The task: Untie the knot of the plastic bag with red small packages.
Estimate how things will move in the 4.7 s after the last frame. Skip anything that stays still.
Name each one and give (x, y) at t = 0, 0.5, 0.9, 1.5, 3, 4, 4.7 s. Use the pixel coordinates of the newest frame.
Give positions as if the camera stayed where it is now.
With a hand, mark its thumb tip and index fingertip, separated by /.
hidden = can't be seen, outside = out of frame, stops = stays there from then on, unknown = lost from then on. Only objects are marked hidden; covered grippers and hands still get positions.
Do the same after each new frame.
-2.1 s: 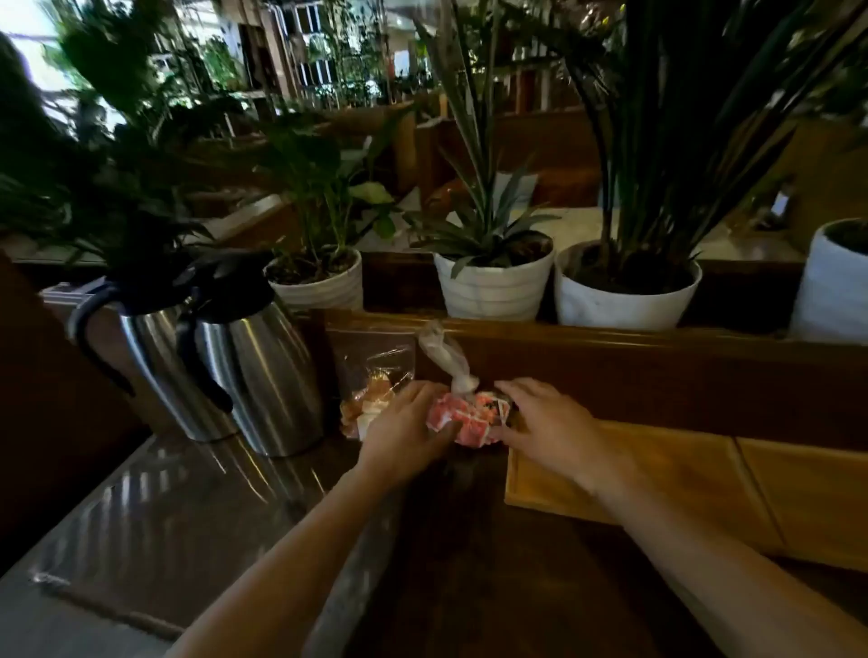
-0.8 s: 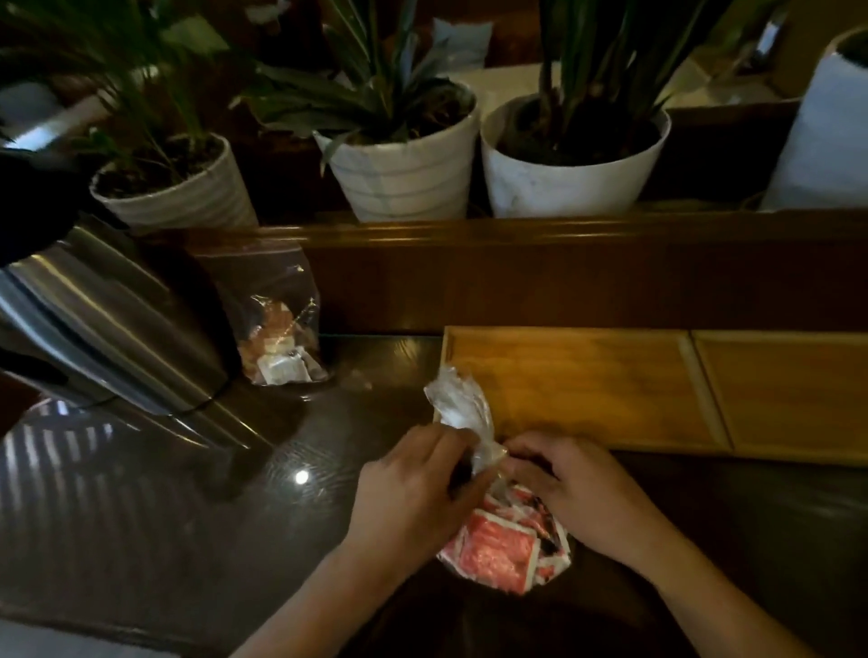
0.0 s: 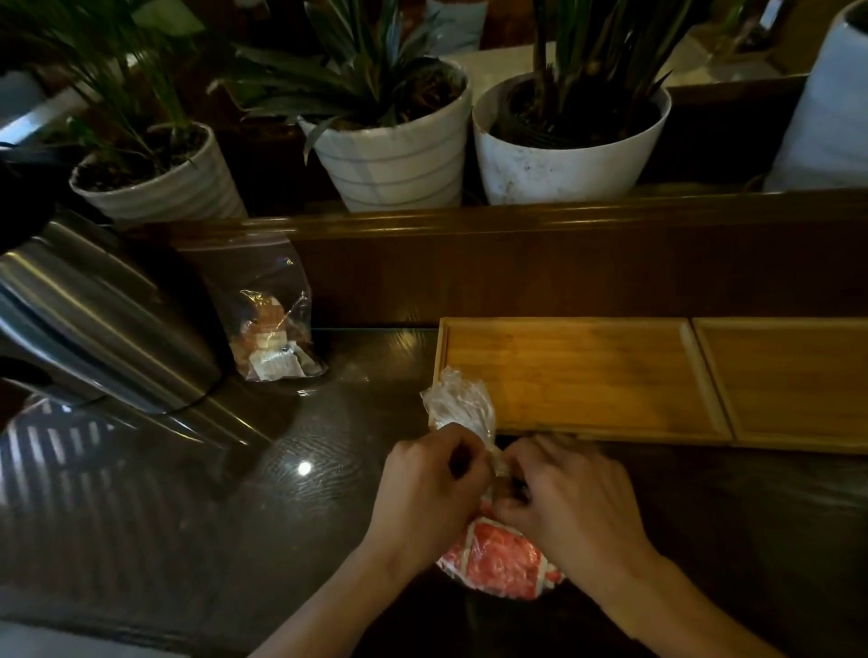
large clear plastic bag: (494, 505) (504, 503) (503, 507) (511, 521) (533, 517) (537, 519) (580, 457)
bunch of small red packets: (499, 556) (510, 550) (514, 554) (524, 563) (540, 549) (543, 544) (549, 554)
left hand: (489, 451)/(493, 458) (477, 451)/(485, 454) (496, 450)/(490, 458) (493, 458)/(501, 470) (513, 456)/(515, 440) (494, 449)/(492, 440) (562, 381)/(555, 322)
right hand: (490, 514)/(515, 490) (518, 486)/(529, 484) (505, 492)/(510, 463) (511, 517)/(520, 487) (540, 467)/(543, 469) (562, 456)/(556, 444) (640, 251)/(599, 232)

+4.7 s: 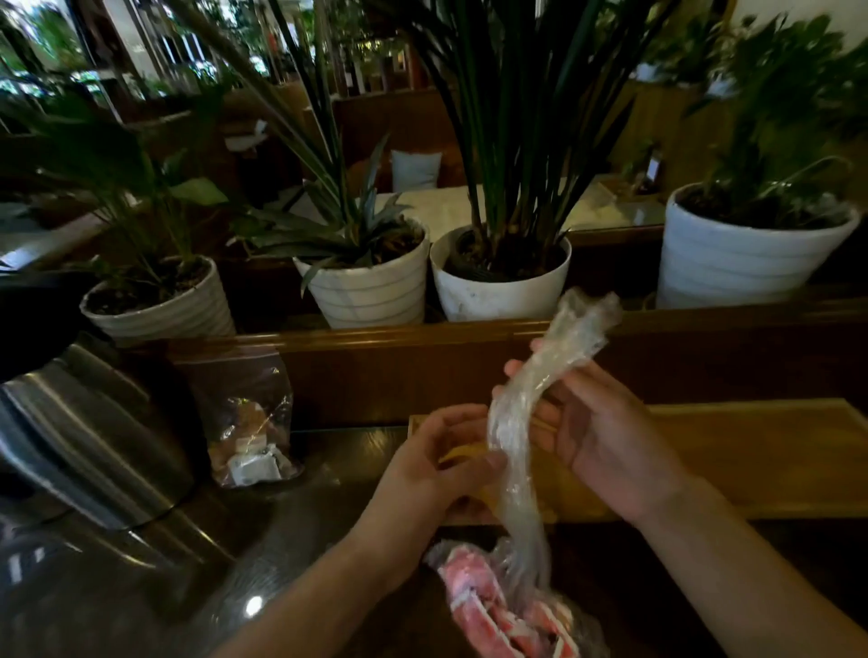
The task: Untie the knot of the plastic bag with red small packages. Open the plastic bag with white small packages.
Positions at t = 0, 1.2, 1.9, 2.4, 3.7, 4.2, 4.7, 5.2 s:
large clear plastic bag: (522, 522) (495, 410) (502, 416) (480, 414) (424, 407) stops
small clear zip bag: (244, 418) (244, 418) (244, 418) (244, 418) (244, 418) (245, 433) (229, 527) (226, 548)
bunch of small red packets: (505, 610) (493, 553) (488, 541) (471, 540) (399, 544) stops
bunch of small white packets: (251, 448) (251, 448) (251, 448) (251, 448) (251, 448) (247, 469) (214, 577) (216, 578)
left hand: (505, 461)/(498, 415) (408, 386)/(424, 389) (395, 380)/(413, 399) (375, 376)/(396, 385) (220, 494)/(225, 442) (225, 504)/(229, 451) (178, 529)/(202, 461) (219, 467)/(237, 488)
right hand: (552, 360)/(524, 347) (565, 401)/(563, 385) (596, 398)/(588, 387) (575, 387)/(566, 382) (272, 481)/(290, 438) (241, 452)/(264, 423) (225, 525)/(250, 501) (273, 526)/(249, 473)

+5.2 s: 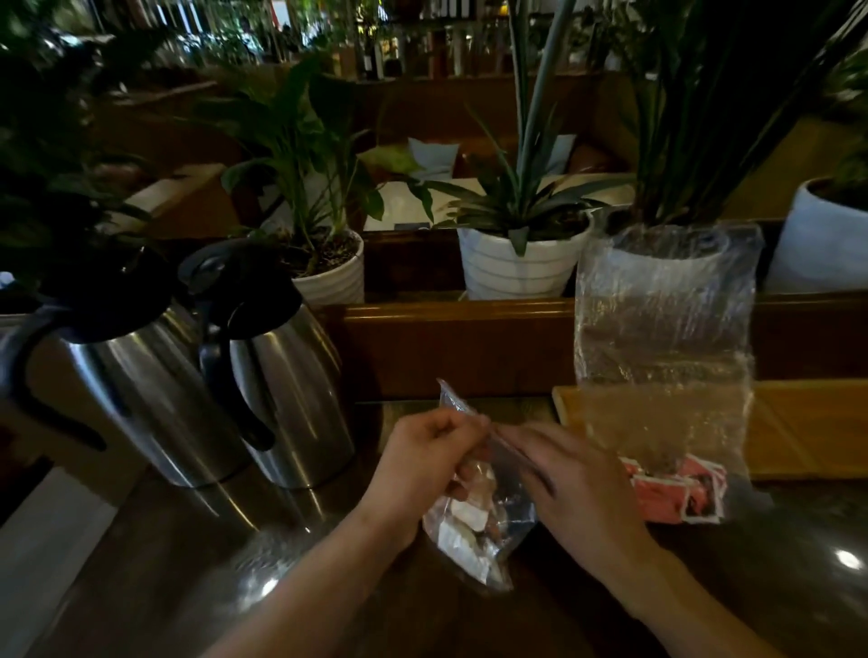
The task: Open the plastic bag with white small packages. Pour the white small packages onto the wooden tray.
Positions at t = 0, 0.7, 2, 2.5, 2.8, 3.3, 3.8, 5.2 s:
small clear zip bag: (477, 495) (490, 496) (499, 488) (499, 477) (493, 480) (506, 465) (608, 475) outside
bunch of small white packets: (469, 522) (472, 523) (486, 515) (485, 517) (479, 523) (481, 491) (552, 483) (798, 400)
left hand: (483, 418)/(494, 438) (493, 433)/(500, 442) (453, 409)/(444, 440) (486, 393)/(484, 421) (451, 439)/(472, 439) (441, 514)/(441, 488) (499, 467)/(513, 463) (859, 366)/outside
right hand: (513, 476)/(491, 426) (503, 443)/(498, 436) (562, 427)/(566, 409) (509, 491)/(510, 452) (503, 451)/(500, 440) (519, 412)/(514, 403) (713, 442)/(694, 423) outside

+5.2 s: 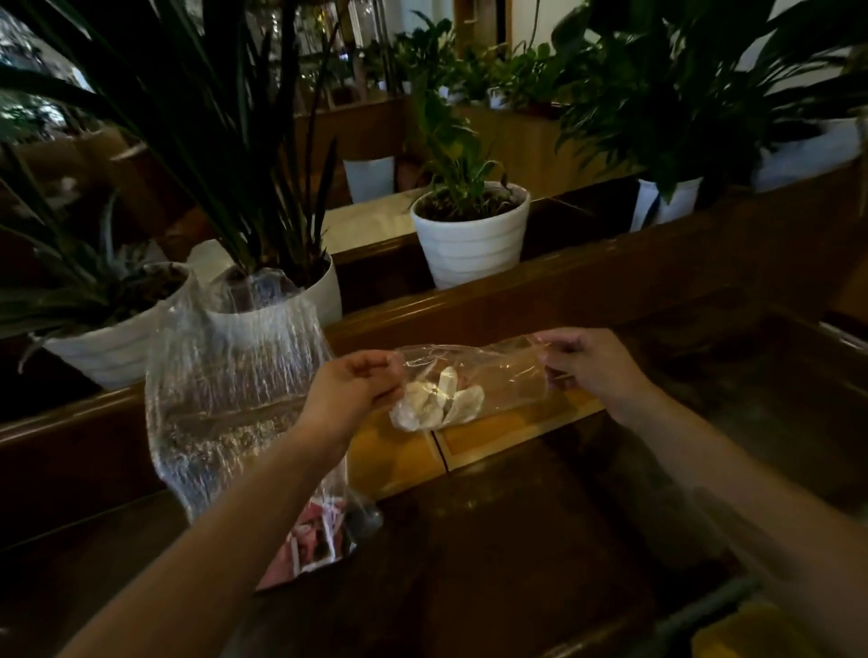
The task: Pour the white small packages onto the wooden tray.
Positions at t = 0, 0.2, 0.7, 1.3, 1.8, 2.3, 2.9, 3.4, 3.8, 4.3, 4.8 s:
small clear zip bag: (468, 384) (464, 377) (461, 358) (459, 328) (447, 324) (496, 368) (638, 453) (701, 448) (681, 403) (656, 379) (649, 373)
bunch of small white packets: (438, 399) (434, 390) (471, 377) (493, 375) (489, 398) (499, 397) stops
left hand: (395, 377)/(401, 366) (401, 360)/(404, 345) (435, 299)/(436, 289) (440, 255)/(444, 248) (422, 239)/(426, 236) (420, 292)/(426, 297) (569, 379)/(575, 375) (671, 397)/(670, 393) (655, 367)/(650, 375) (630, 346)/(627, 357) (662, 359)/(656, 345)
right hand: (543, 354)/(529, 335) (535, 358)/(524, 340) (527, 366)/(519, 356) (521, 349)/(511, 344) (508, 341)/(498, 334) (566, 329)/(555, 335) (741, 432)/(734, 426) (844, 394)/(836, 403) (787, 346)/(781, 346) (742, 324)/(732, 317) (753, 347)/(737, 336)

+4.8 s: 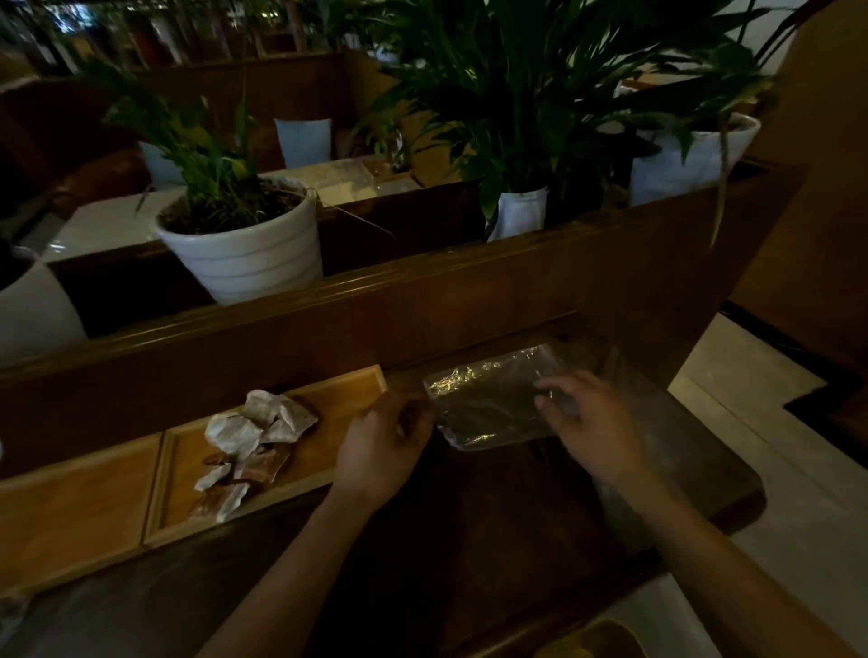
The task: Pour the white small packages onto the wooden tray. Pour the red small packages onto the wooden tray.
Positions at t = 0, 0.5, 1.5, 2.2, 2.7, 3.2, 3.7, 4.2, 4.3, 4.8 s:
small clear zip bag: (495, 397) (495, 378) stops
left hand: (428, 416)/(431, 395) (316, 620)/(320, 558) outside outside outside outside outside outside outside outside
right hand: (538, 402)/(533, 385) (396, 559)/(381, 519) outside outside outside outside outside/(39, 492) outside/(37, 447) outside/(5, 468) outside/(1, 497)

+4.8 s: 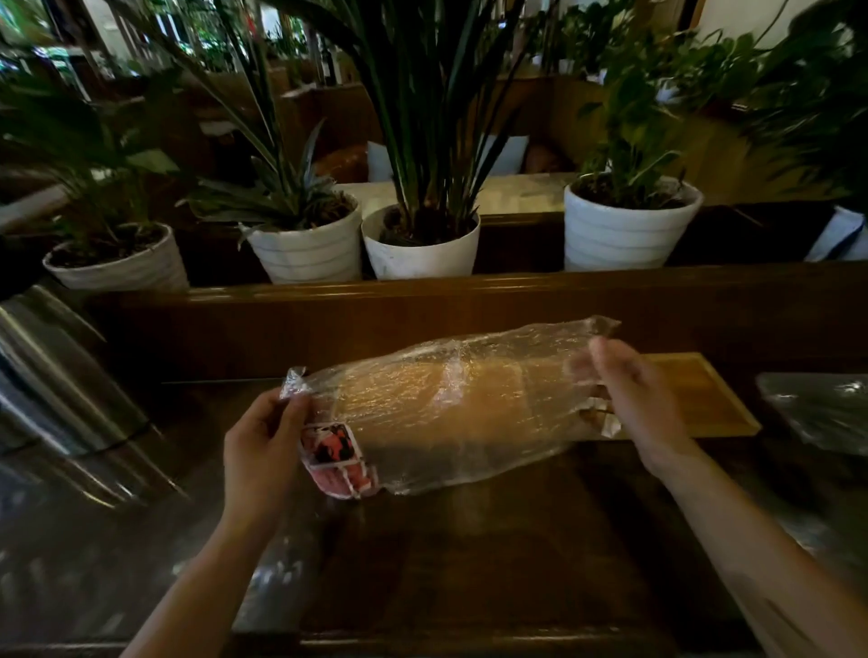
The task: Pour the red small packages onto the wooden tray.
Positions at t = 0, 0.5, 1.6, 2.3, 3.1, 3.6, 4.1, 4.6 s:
large clear plastic bag: (454, 410) (441, 413) (342, 336) (367, 294) (392, 262) (382, 250) (403, 265) (386, 244)
bunch of small red packets: (338, 461) (335, 460) (270, 377) (346, 346) (420, 397) (401, 411) stops
left hand: (300, 399)/(313, 392) (307, 447)/(323, 440) (207, 311)/(225, 306) (278, 205)/(291, 215) (333, 111)/(346, 133) (333, 88)/(339, 101) (374, 140)/(379, 157) (324, 101)/(331, 113)
right hand: (596, 339)/(566, 359) (544, 404)/(539, 335) (452, 370)/(464, 313) (462, 376)/(486, 329) (451, 370)/(474, 328) (426, 364)/(464, 327) (437, 370)/(480, 322) (445, 352)/(484, 303)

